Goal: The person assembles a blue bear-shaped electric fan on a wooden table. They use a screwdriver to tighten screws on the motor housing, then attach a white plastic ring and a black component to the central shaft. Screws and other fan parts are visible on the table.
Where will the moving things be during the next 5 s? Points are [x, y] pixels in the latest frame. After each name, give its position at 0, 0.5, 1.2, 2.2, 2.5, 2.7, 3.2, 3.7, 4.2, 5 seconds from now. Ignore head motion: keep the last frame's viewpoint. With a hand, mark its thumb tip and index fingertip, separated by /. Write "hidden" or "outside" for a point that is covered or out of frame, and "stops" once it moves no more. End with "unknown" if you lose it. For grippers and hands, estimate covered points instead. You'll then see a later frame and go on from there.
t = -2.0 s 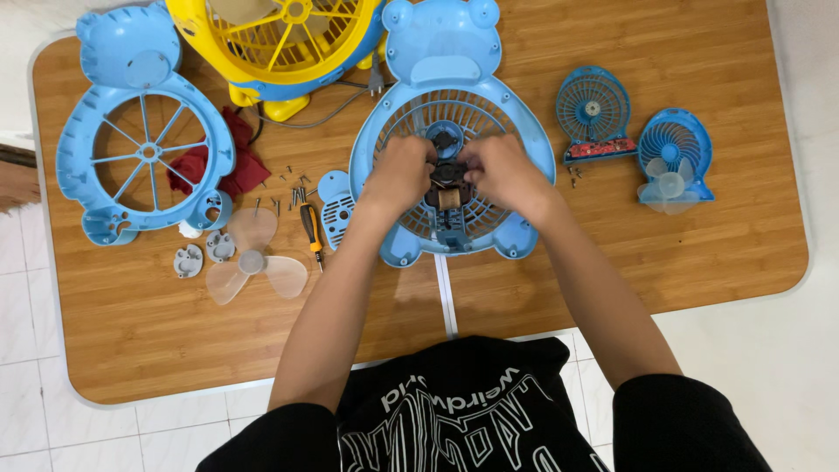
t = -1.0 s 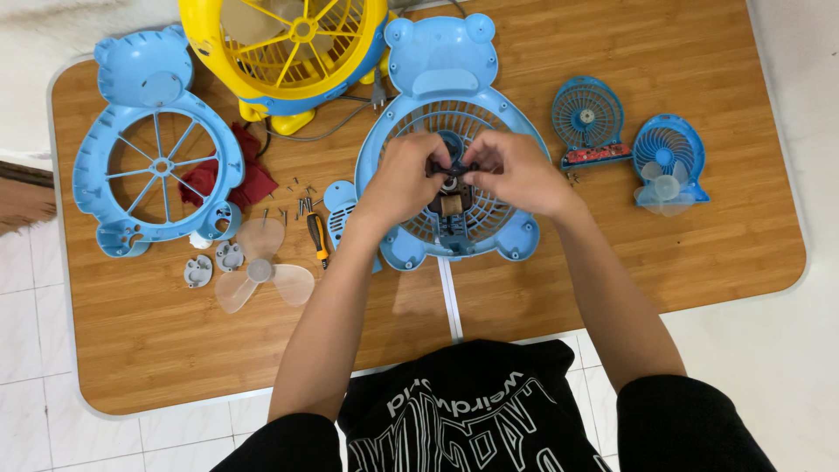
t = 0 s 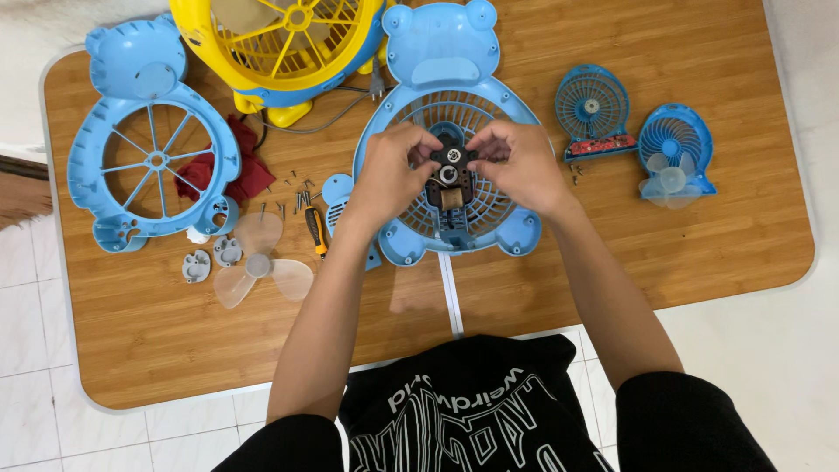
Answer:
black motor bracket: [454, 155] [453, 154] [455, 152] [451, 156] [449, 155] [448, 153] [431, 150] [443, 138] [452, 133] [444, 135]
left hand: [437, 167]/[438, 147] [437, 167]/[441, 141] [439, 165]/[441, 146] [442, 168]/[440, 148] [438, 168]/[437, 146] [441, 167]/[439, 144] [438, 163]/[435, 140] [419, 163]/[426, 146] [432, 146]/[437, 135] [448, 191]/[443, 159]
right hand: [470, 166]/[469, 150] [478, 151]/[472, 147] [481, 144]/[472, 149] [473, 166]/[472, 146] [472, 168]/[471, 149] [470, 162]/[467, 145] [453, 154]/[455, 140] [464, 216]/[446, 166] [460, 214]/[446, 166] [464, 176]/[458, 157]

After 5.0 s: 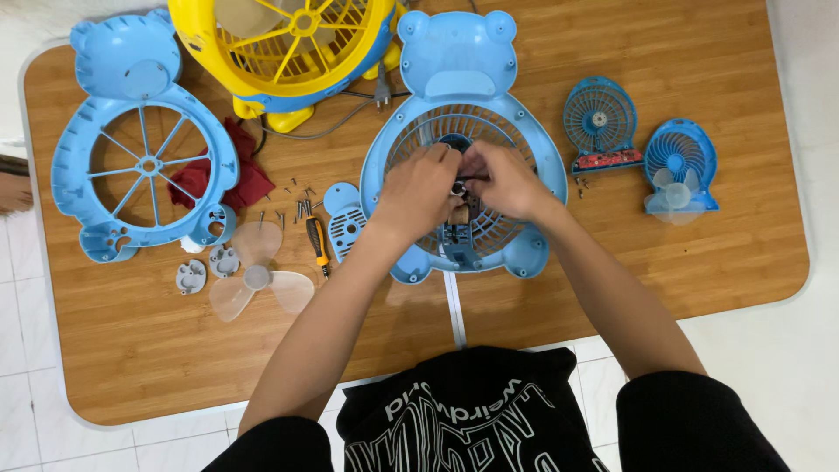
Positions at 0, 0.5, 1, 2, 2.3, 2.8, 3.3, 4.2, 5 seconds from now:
left hand: [455, 202]/[451, 169] [461, 212]/[456, 196] [464, 183]/[458, 178] [449, 197]/[440, 186] [453, 198]/[446, 182] [454, 201]/[445, 186] [452, 197]/[442, 186] stops
right hand: [471, 185]/[465, 166] [474, 183]/[465, 172] [474, 179]/[465, 174] [466, 180]/[461, 176] [468, 180]/[462, 177] [471, 182]/[462, 170] [501, 162]/[494, 149] [491, 165]/[488, 150] [459, 152]/[453, 144]

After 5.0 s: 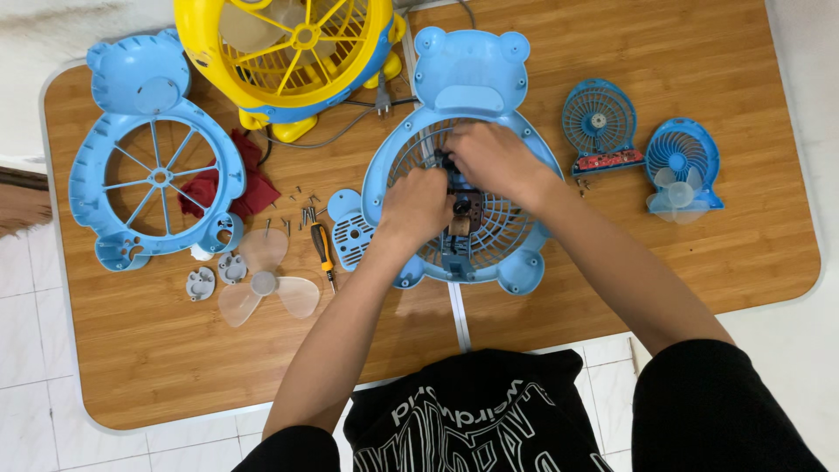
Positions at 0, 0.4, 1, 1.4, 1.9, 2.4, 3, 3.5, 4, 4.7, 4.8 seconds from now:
black motor bracket: [447, 160] [455, 161] [462, 172] [461, 177] [461, 198] [462, 202] stops
right hand: [456, 158]/[450, 151] [460, 155]/[456, 148] [465, 183]/[470, 173] [468, 180]/[462, 167] [464, 184]/[455, 180] [471, 186]/[458, 183] [462, 184]/[462, 186] [473, 214]/[466, 200] [477, 204]/[447, 199] [472, 202]/[454, 201] [474, 203]/[456, 199]

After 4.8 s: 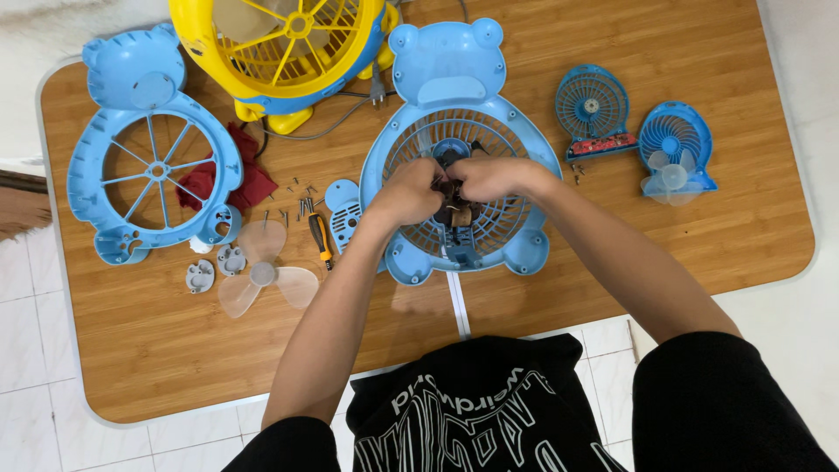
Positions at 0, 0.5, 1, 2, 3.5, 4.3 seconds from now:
left hand: [434, 194]/[441, 180] [433, 193]/[440, 181] [435, 193]/[440, 179] [434, 178]/[439, 172] [443, 199]/[431, 190] [443, 202]/[428, 191]

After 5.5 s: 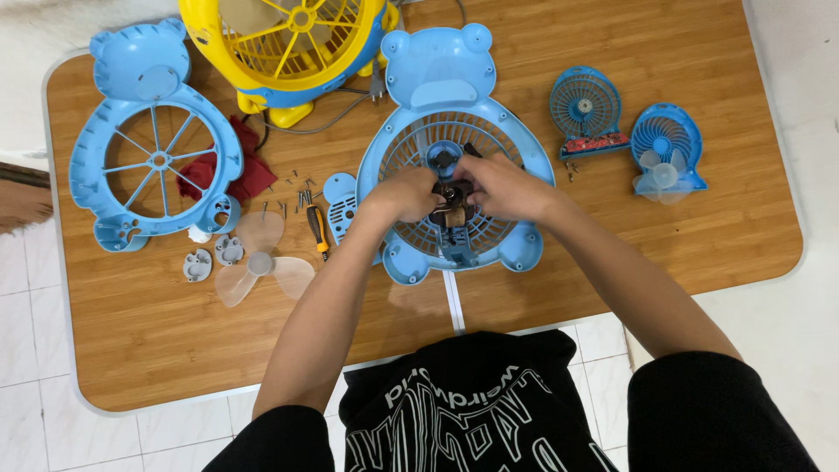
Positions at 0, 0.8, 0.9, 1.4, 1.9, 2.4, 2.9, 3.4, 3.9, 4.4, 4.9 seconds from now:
rotor with white plastic ring: hidden hidden hidden hidden hidden [426, 158] [450, 186] [453, 191] stops
left hand: [443, 202]/[429, 195] [440, 203]/[428, 192] [443, 203]/[429, 192] [434, 209]/[424, 193] [432, 207]/[427, 191] [429, 159]/[435, 161] [447, 187]/[455, 179] [446, 212]/[457, 210] [445, 208]/[456, 207] [448, 204]/[452, 202] [445, 200]/[450, 185]

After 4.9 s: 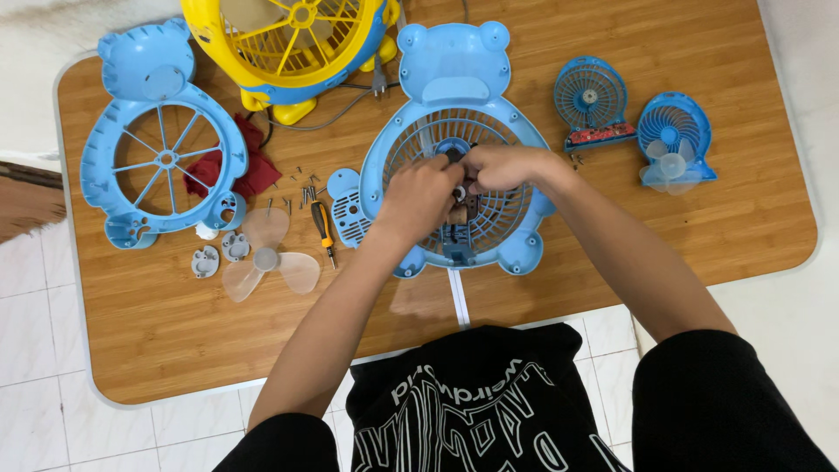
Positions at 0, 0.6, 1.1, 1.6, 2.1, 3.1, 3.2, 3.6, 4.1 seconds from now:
left hand: [450, 195]/[455, 180] [447, 192]/[449, 174] [448, 190]/[451, 179] [448, 192]/[456, 182] [445, 191]/[453, 182] [430, 190]/[432, 183] stops
right hand: [476, 191]/[468, 190] [468, 194]/[458, 180] [466, 192]/[462, 177] [466, 192]/[462, 178] [463, 193]/[460, 178] [465, 190]/[453, 184] stops

